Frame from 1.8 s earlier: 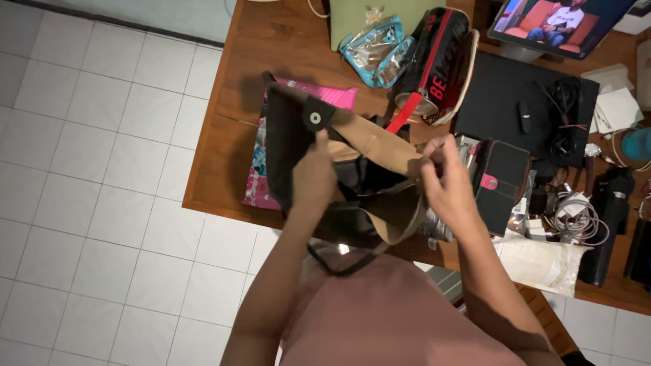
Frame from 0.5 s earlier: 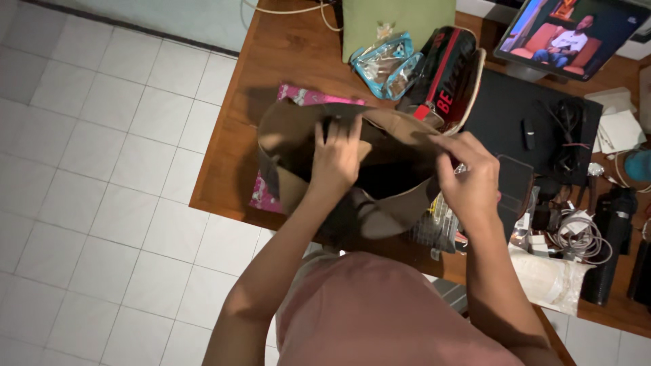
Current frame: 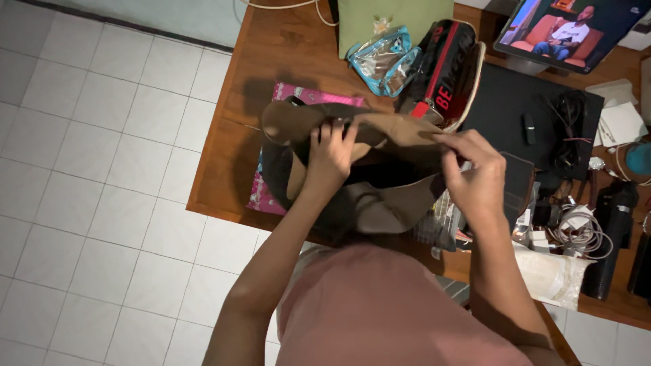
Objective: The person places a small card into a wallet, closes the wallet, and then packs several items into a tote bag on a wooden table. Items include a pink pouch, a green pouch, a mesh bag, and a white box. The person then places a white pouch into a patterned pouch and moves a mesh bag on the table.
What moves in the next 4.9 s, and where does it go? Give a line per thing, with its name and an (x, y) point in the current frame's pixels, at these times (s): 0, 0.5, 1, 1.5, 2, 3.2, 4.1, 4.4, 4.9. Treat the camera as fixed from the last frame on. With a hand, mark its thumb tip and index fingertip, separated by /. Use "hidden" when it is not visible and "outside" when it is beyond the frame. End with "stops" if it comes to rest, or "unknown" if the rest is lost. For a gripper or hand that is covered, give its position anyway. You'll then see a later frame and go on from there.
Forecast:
dark olive tote bag with tan lining: (356, 171) (354, 174) (352, 187) (351, 198) (321, 196) (214, 151) stops
pink Minnie Mouse pouch: (310, 100) (310, 100) (310, 100) (310, 100) (310, 100) (310, 100) (207, 100) (190, 87) (180, 80)
left hand: (345, 148)/(353, 119) (339, 179)/(354, 156) (297, 208)/(279, 208) (263, 226)/(258, 189) (218, 260)/(197, 196) (127, 184)/(125, 138) (141, 177)/(140, 142) (145, 178)/(144, 145) (146, 179)/(145, 146)
right hand: (448, 149)/(438, 133) (453, 153)/(441, 138) (465, 140)/(458, 129) (439, 186)/(445, 135) (442, 144)/(422, 103) (314, 208)/(350, 185) (319, 188)/(322, 188) (320, 170)/(317, 173) (321, 170)/(321, 168)

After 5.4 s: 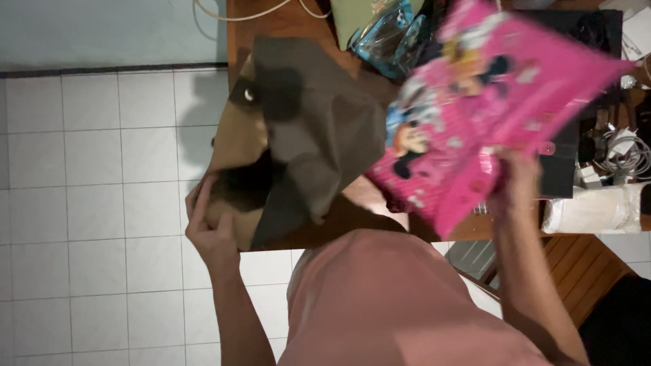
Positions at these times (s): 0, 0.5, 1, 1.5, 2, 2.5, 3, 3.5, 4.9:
dark olive tote bag with tan lining: (293, 140) (303, 143) (299, 179) (325, 153) (323, 137) (300, 150) (306, 157) (328, 151) (308, 141)
pink Minnie Mouse pouch: (493, 112) (522, 132) (287, 91) (173, 229) (184, 198) (223, 162) (239, 164) (271, 141) (285, 128)
left hand: (229, 217)/(215, 174) (253, 208)/(248, 180) (255, 197)/(217, 171) (230, 239)/(226, 231) (337, 144)/(297, 125) (339, 134)/(321, 122) (389, 153)/(401, 108) (285, 168)/(279, 175) (227, 177)/(245, 192)
right hand: (500, 153)/(501, 153) outside/(619, 117) (388, 59)/outside (265, 161)/(228, 134) (276, 142)/(241, 111) (292, 130)/(264, 96) (293, 142)/(264, 117) (346, 105)/(332, 89) (311, 131)/(290, 113)

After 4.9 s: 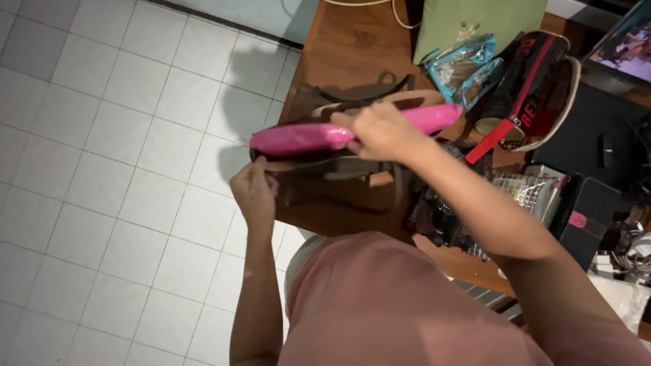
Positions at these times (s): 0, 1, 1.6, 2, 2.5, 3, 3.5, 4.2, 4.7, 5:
dark olive tote bag with tan lining: (346, 153) (347, 154) (357, 149) (376, 151) (377, 149) (387, 157) (378, 147) (365, 176) (360, 156) (358, 153)
pink Minnie Mouse pouch: (346, 130) (356, 157) (393, 149) (393, 149) (379, 162) (380, 144) (378, 141) (365, 143) (365, 133) (370, 138)
left hand: (263, 158)/(274, 177) (256, 157)/(260, 155) (228, 138)/(239, 137) (256, 152)/(261, 146) (269, 150)/(264, 137) (270, 183)/(268, 160) (368, 217)/(371, 173) (361, 259)/(358, 262) (353, 232)/(347, 232) (353, 232)/(350, 233)
right hand: (353, 144)/(340, 122) (429, 131)/(422, 135) (483, 118)/(468, 115) (492, 140)/(485, 124) (363, 179)/(350, 140) (369, 150)/(373, 129) (367, 154)/(371, 123) (383, 140)/(377, 131) (383, 147)/(373, 122) (397, 168)/(389, 148)

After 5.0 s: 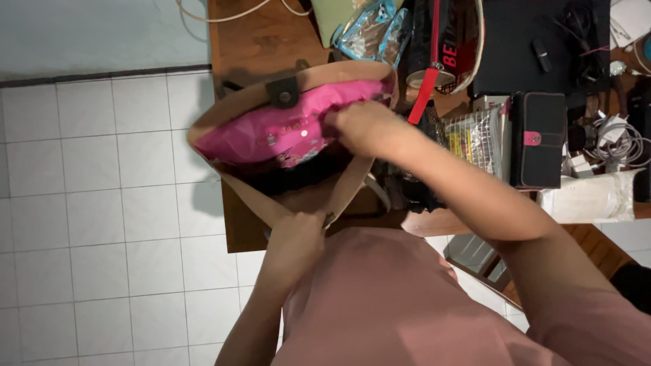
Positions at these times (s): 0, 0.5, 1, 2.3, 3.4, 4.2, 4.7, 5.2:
dark olive tote bag with tan lining: (295, 147) (304, 155) (312, 171) (308, 166) (316, 189) (307, 205) (323, 172) (320, 160)
light green pouch: (341, 14) (341, 14) outside outside (287, 144) (289, 161) (307, 179) (310, 177)
left hand: (321, 225)/(319, 226) (325, 232)/(328, 231) (326, 236)/(332, 226) (320, 240)/(327, 237) (311, 239)/(314, 235) (243, 247)/(249, 242) (268, 248)/(270, 243) (321, 237)/(321, 225)
right hand: (339, 147)/(324, 130) (352, 7)/outside outside outside (367, 129)/(373, 127) (370, 140)/(373, 144) (328, 188)/(331, 181) (340, 166)/(343, 162)

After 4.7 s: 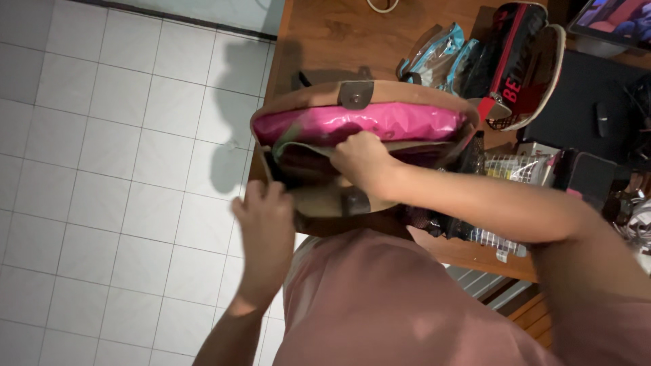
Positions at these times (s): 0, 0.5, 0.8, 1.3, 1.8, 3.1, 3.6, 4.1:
dark olive tote bag with tan lining: (361, 153) (360, 142) (362, 136) (364, 148) (370, 157) (353, 157) stops
light green pouch: (341, 158) (344, 156) (344, 155) (368, 158) stops
clear pouch with blue trim: (439, 59) (439, 59) (439, 59) (439, 59) (446, 20) (385, 186) (385, 186) hidden
left hand: (288, 210)/(290, 206) (340, 215)/(342, 204) (335, 224)/(342, 222) (356, 226)/(363, 213) (364, 233)/(366, 229) (350, 238)/(360, 223) (378, 230)/(369, 191) (338, 170)/(347, 155)
right hand: (356, 173)/(360, 168) (373, 156)/(376, 153) (367, 141)/(363, 141) (474, 53)/(468, 36) (485, 38)/(480, 26) (413, 165)/(407, 133) (441, 147)/(448, 115) (456, 156)/(454, 132)

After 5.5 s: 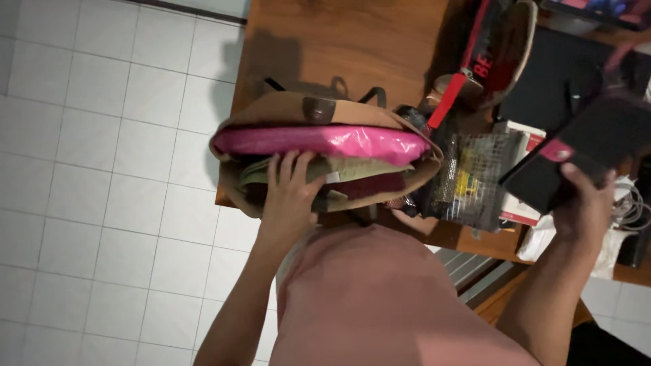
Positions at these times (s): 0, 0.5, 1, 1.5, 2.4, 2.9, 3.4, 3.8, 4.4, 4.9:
dark olive tote bag with tan lining: (325, 158) (313, 176) (315, 180) (315, 170) (324, 170) (330, 172) (319, 164) (325, 162) stops
black wallet with pink strap: (580, 150) (415, 148) (332, 149) (305, 139) hidden hidden hidden hidden hidden hidden
white box with red label: (523, 173) (523, 173) (523, 173) (523, 173) (523, 173) (523, 173) (550, 173) (544, 176) (548, 92) (287, 119)
left hand: (318, 212)/(323, 176) (308, 163)/(292, 122) (294, 104)/(291, 101) (289, 94)/(286, 92) (286, 104)/(298, 88) (296, 82)/(296, 86) (287, 85)/(290, 82) (289, 82)/(293, 77) (296, 88)/(300, 77) (284, 98)/(284, 95)
right hand: (564, 172)/(589, 150) (399, 165)/(433, 119) (352, 161)/(346, 126) (323, 137)/(325, 134) (528, 212)/(543, 214) (501, 209)/(521, 209) (490, 199)/(524, 196) (522, 189)/(523, 188) (449, 158)/(475, 110) (355, 149)/(343, 112)

